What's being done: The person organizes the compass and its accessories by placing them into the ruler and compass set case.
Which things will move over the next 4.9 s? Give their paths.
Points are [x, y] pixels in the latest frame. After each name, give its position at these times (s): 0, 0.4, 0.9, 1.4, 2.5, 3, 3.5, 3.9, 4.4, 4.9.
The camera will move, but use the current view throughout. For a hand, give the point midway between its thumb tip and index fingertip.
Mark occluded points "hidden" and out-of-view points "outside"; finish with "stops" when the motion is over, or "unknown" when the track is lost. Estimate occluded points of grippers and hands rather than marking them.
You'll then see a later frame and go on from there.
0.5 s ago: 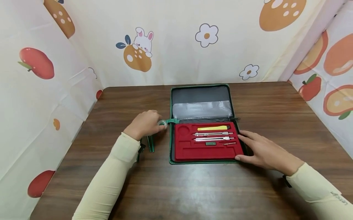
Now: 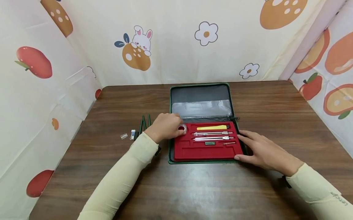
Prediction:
white and blue eraser: [133, 134] [133, 134] [133, 134] [133, 134] hidden [130, 134] [133, 131] [150, 129] [177, 135] [188, 139]
left hand: [183, 130] [185, 132] [187, 132] [188, 137] [135, 134] [130, 133] [129, 132] [148, 130] [177, 137] [188, 140]

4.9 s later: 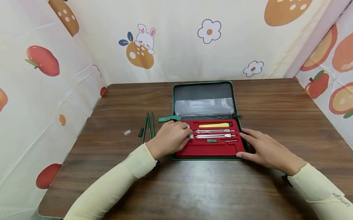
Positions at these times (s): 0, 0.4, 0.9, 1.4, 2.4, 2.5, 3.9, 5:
small black lead case: [141, 131] [141, 131] [141, 131] [141, 131] [140, 129] [140, 129] [180, 124] [203, 138]
left hand: [191, 138] [189, 140] [189, 141] [171, 135] [137, 133] [136, 133] [180, 125] [204, 141]

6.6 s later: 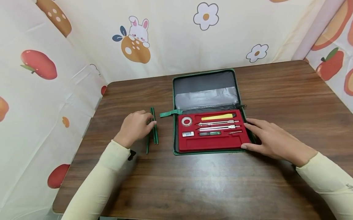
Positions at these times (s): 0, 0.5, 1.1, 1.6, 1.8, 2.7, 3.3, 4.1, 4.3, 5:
left hand: [154, 122] [130, 125] [130, 131] [146, 125] [157, 123] [198, 113] [202, 118] [201, 121] [202, 121] [202, 123]

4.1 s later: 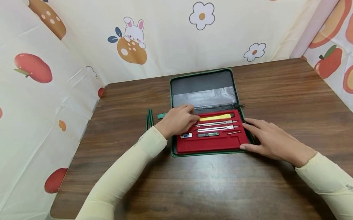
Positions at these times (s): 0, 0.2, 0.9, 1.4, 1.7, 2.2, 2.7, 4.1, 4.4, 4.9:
green pencil: [152, 118] [152, 118] [152, 118] [152, 118] [152, 118] [153, 128] [149, 127] [206, 135] [208, 138] [212, 139]
left hand: [199, 122] [200, 122] [200, 124] [187, 117] [161, 124] [153, 128] [145, 131] [196, 139] [202, 141] [208, 141]

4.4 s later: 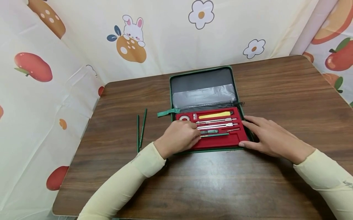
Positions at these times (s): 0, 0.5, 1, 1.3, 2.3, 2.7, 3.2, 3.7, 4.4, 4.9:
green pencil: [143, 128] [143, 128] [143, 128] [143, 128] [144, 126] [145, 125] [151, 122] [167, 117] [196, 132] [206, 139]
left hand: [201, 139] [207, 138] [209, 138] [195, 129] [142, 127] [142, 128] [147, 126] [163, 121] [190, 133] [201, 140]

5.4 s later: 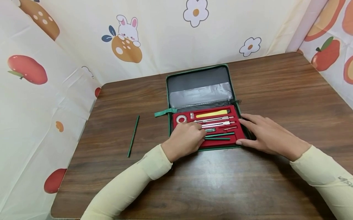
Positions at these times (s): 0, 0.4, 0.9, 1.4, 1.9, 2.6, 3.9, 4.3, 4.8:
green pencil: [133, 136] [133, 136] [133, 136] [133, 136] [134, 134] [128, 135] [164, 117] [182, 120] [213, 133]
left hand: [205, 139] [208, 138] [206, 136] [160, 129] [140, 133] [126, 137] [166, 118] [182, 122] [209, 137]

